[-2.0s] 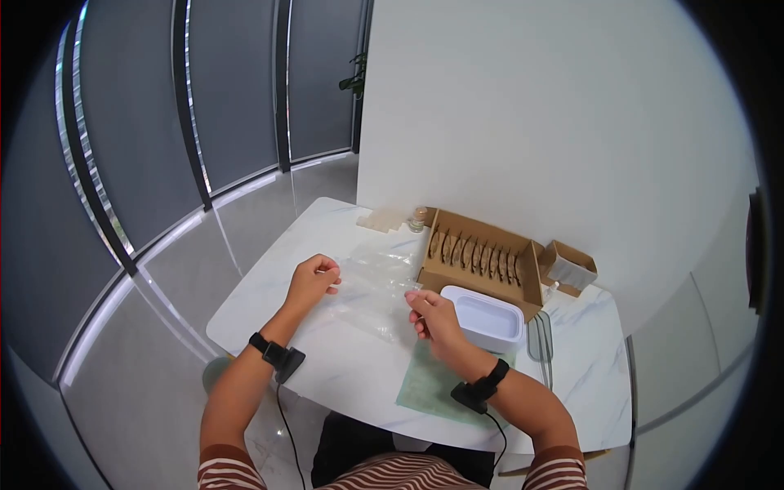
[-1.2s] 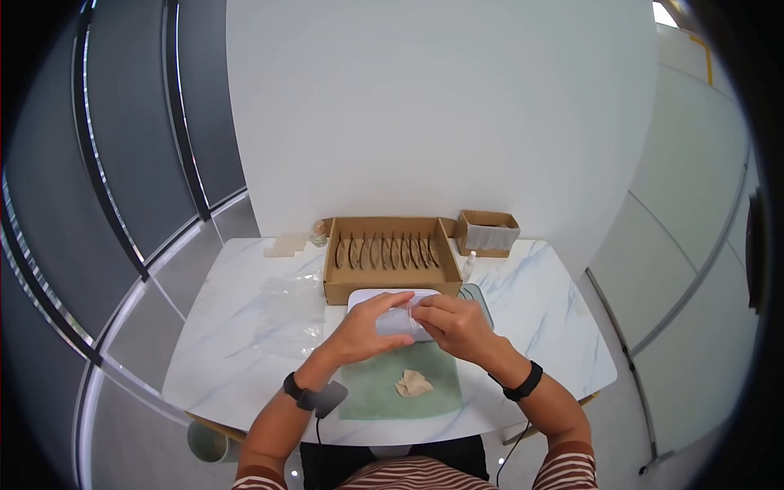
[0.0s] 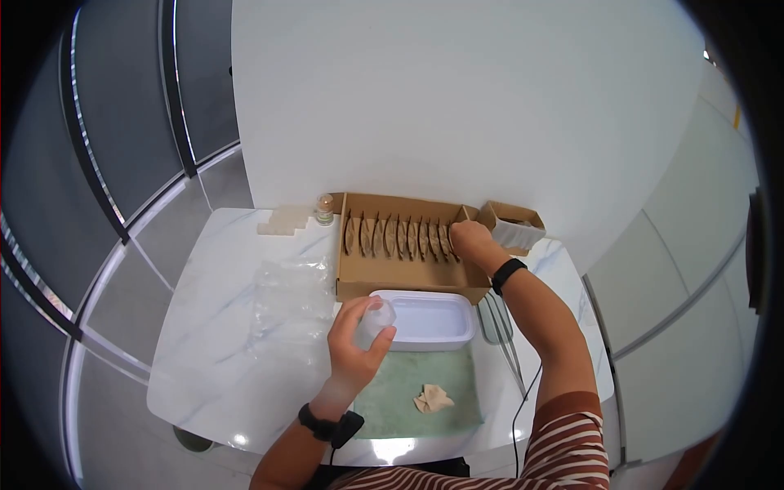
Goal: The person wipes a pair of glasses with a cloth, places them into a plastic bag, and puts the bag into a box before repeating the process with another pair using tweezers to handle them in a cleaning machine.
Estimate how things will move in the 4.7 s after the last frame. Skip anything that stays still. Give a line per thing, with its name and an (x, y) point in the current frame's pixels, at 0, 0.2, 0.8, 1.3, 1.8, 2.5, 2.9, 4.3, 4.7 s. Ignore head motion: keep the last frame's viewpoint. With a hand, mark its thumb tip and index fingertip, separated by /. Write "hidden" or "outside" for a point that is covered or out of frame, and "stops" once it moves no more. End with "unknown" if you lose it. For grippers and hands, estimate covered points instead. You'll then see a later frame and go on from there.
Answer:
clear plastic bag: (376, 318) (379, 321) (392, 325) (397, 332) (399, 331) (420, 351) (424, 356) (435, 370) (441, 372)
black-framed glasses: (453, 244) (451, 245) (457, 231) (477, 240) (468, 328) (459, 355) (435, 357) (433, 376) (438, 378)
left hand: (389, 328)/(375, 300) (389, 330)/(378, 302) (404, 334)/(394, 304) (409, 338)/(401, 310) (407, 341)/(401, 312) (431, 363)/(431, 334) (441, 366)/(436, 338) (437, 352)/(436, 343) (444, 354)/(441, 348)
right hand: (459, 243)/(459, 243) (458, 249)/(457, 248) (472, 233)/(473, 234) (514, 262)/(512, 260) (520, 332)/(515, 327) (508, 355)/(502, 349) (462, 346)/(459, 341) (450, 360)/(446, 338) (461, 355)/(461, 348)

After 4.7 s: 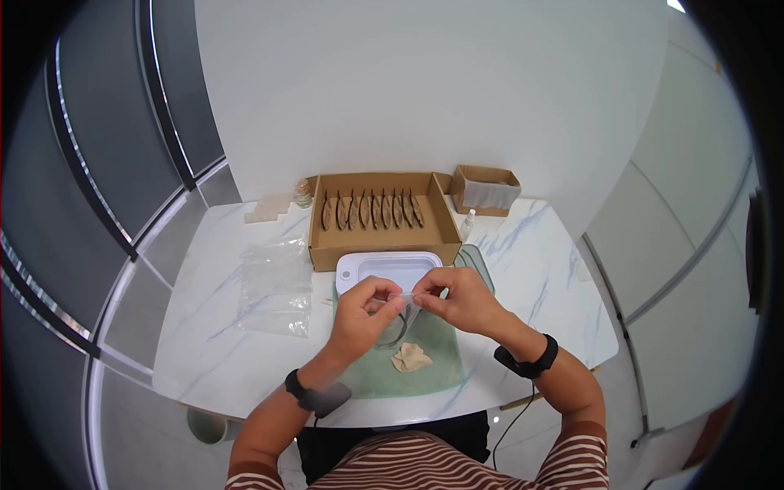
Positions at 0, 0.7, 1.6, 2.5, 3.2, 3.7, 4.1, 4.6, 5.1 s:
clear plastic bag: (399, 320) (430, 319) (524, 319) (556, 239) (521, 232) (491, 240) stops
black-framed glasses: (399, 327) (430, 327) (524, 323) (555, 238) (519, 232) (490, 239) stops
left hand: (398, 300)/(397, 295) (426, 320)/(423, 305) (508, 322)/(512, 313) (559, 273)/(556, 273) (536, 268)/(533, 266) (475, 265)/(481, 261) (445, 249)/(452, 245) (400, 224)/(389, 233) (375, 174)/(363, 176)
right hand: (417, 301)/(418, 296) (448, 304)/(448, 301) (528, 323)/(529, 316) (565, 252)/(565, 252) (529, 246)/(531, 247) (500, 252)/(502, 252) (492, 250)/(498, 253) (518, 215)/(525, 222) (446, 197)/(448, 198)

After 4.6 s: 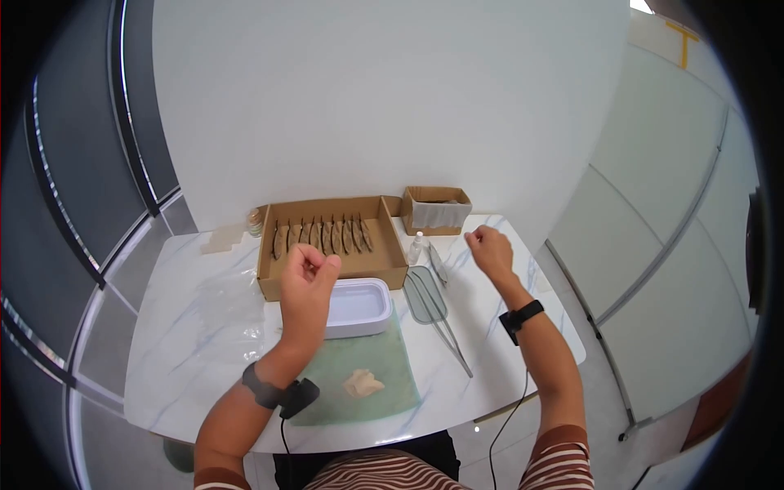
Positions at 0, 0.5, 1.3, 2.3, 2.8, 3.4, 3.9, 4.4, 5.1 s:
clear plastic bag: (230, 349) (230, 349) hidden (234, 355) (258, 335) (341, 275) (339, 281) (335, 280) (304, 250)
left hand: (333, 257)/(323, 265) (315, 204)/(303, 208) (322, 202)/(320, 205) (243, 368)/(240, 347) (269, 346)/(257, 333) (350, 282)/(336, 262) (351, 292)/(340, 256) (347, 291)/(331, 253) (319, 263)/(306, 234)
right hand: (465, 234)/(473, 240) (387, 223)/(390, 223) (363, 239)/(365, 238) (274, 366)/(275, 362) (293, 333)/(289, 325) (354, 279)/(358, 271) (344, 287)/(347, 283) (341, 288)/(345, 285) (363, 217)/(367, 219)

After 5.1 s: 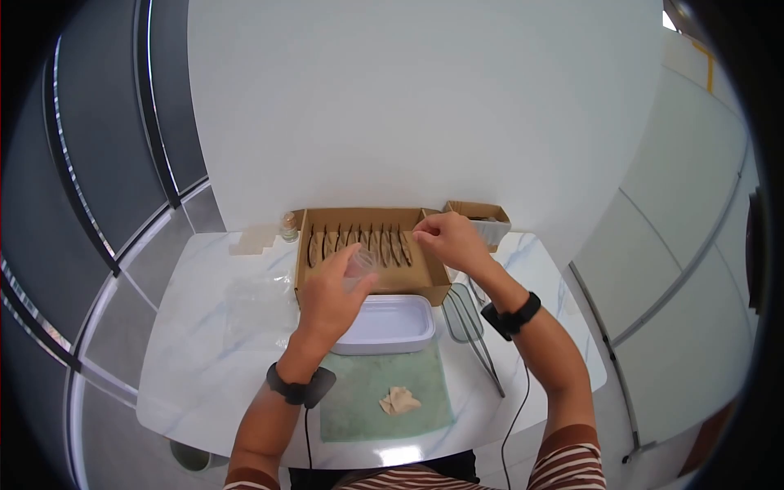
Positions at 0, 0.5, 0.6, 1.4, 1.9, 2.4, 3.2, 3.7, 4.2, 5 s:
clear plastic bag: (359, 266) (329, 251) (336, 252) (363, 274) (409, 316) (412, 316) (432, 330) (423, 326) (421, 326) (422, 352)
black-framed glasses: (405, 246) (402, 245) (403, 247) (424, 215) (473, 301) (459, 328) (451, 335) (425, 324) (417, 328) (419, 362)
left hand: (372, 280)/(359, 248) (338, 260)/(325, 234) (343, 263)/(330, 237) (371, 284)/(361, 254) (413, 329)/(413, 298) (416, 330)/(415, 302) (434, 349)/(434, 322) (436, 340)/(428, 313) (427, 332)/(421, 309) (415, 335)/(414, 328)
right hand: (417, 234)/(420, 235) (414, 248)/(417, 254) (412, 250)/(416, 256) (443, 226)/(451, 233) (508, 302)/(502, 307) (492, 325)/(488, 329) (473, 322)/(475, 324) (448, 290)/(452, 293) (426, 337)/(444, 310) (440, 328)/(438, 316)

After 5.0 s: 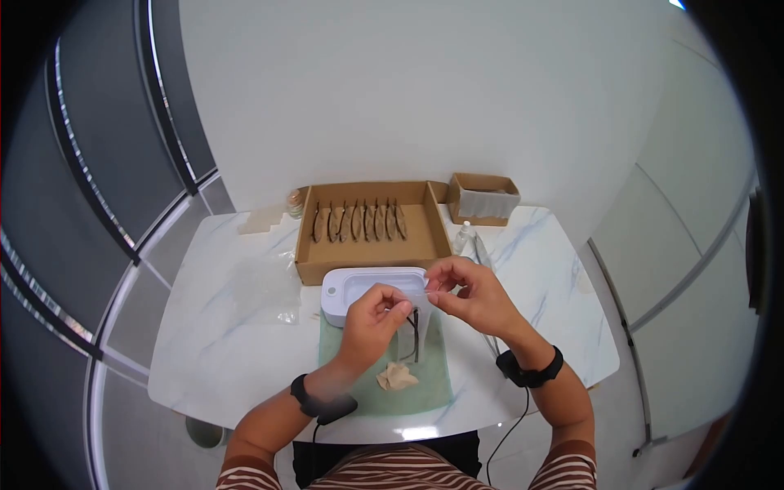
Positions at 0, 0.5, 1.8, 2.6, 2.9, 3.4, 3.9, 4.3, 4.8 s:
clear plastic bag: (412, 325) (396, 335) (486, 325) (521, 302) (516, 258) (497, 253) (495, 254) (496, 255) (500, 259)
black-framed glasses: (410, 336) (398, 339) (489, 330) (520, 308) (513, 260) (494, 255) (493, 257) (493, 257) (499, 260)
left hand: (405, 306)/(405, 300) (391, 309)/(391, 307) (475, 344)/(476, 323) (510, 300)/(521, 283) (501, 257)/(503, 243) (453, 288)/(456, 282) (422, 274)/(426, 268) (405, 276)/(409, 272) (415, 281)/(418, 277)
right hand: (428, 299)/(428, 287) (403, 310)/(401, 305) (519, 314)/(520, 296) (530, 308)/(530, 304) (526, 269)/(525, 274) (509, 259)/(508, 266) (505, 264)/(509, 268) (507, 266)/(508, 265) (513, 272)/(509, 266)

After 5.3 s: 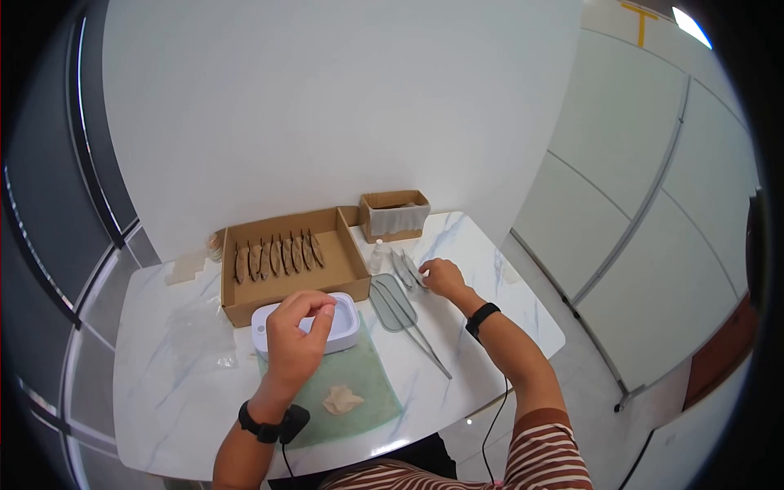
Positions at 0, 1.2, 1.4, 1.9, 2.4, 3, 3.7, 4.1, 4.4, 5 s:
clear plastic bag: (206, 358) (206, 358) (206, 358) (211, 356) (251, 303) (293, 282) (298, 279) (299, 287) (289, 289) (233, 268)
left hand: (327, 308)/(330, 303) (230, 225)/(228, 229) (200, 287)/(197, 286) (214, 347)/(210, 346) (249, 320)/(247, 315) (296, 298)/(292, 286) (293, 295)/(286, 263) (305, 305)/(296, 269) (301, 303)/(289, 274) (245, 279)/(227, 260)
right hand: (428, 280)/(422, 274) (297, 255)/(296, 254) (268, 277)/(269, 275) (249, 344)/(250, 340) (286, 320)/(284, 306) (303, 297)/(308, 285) (311, 288)/(309, 287) (299, 303)/(294, 300) (301, 300)/(294, 290) (324, 247)/(330, 244)

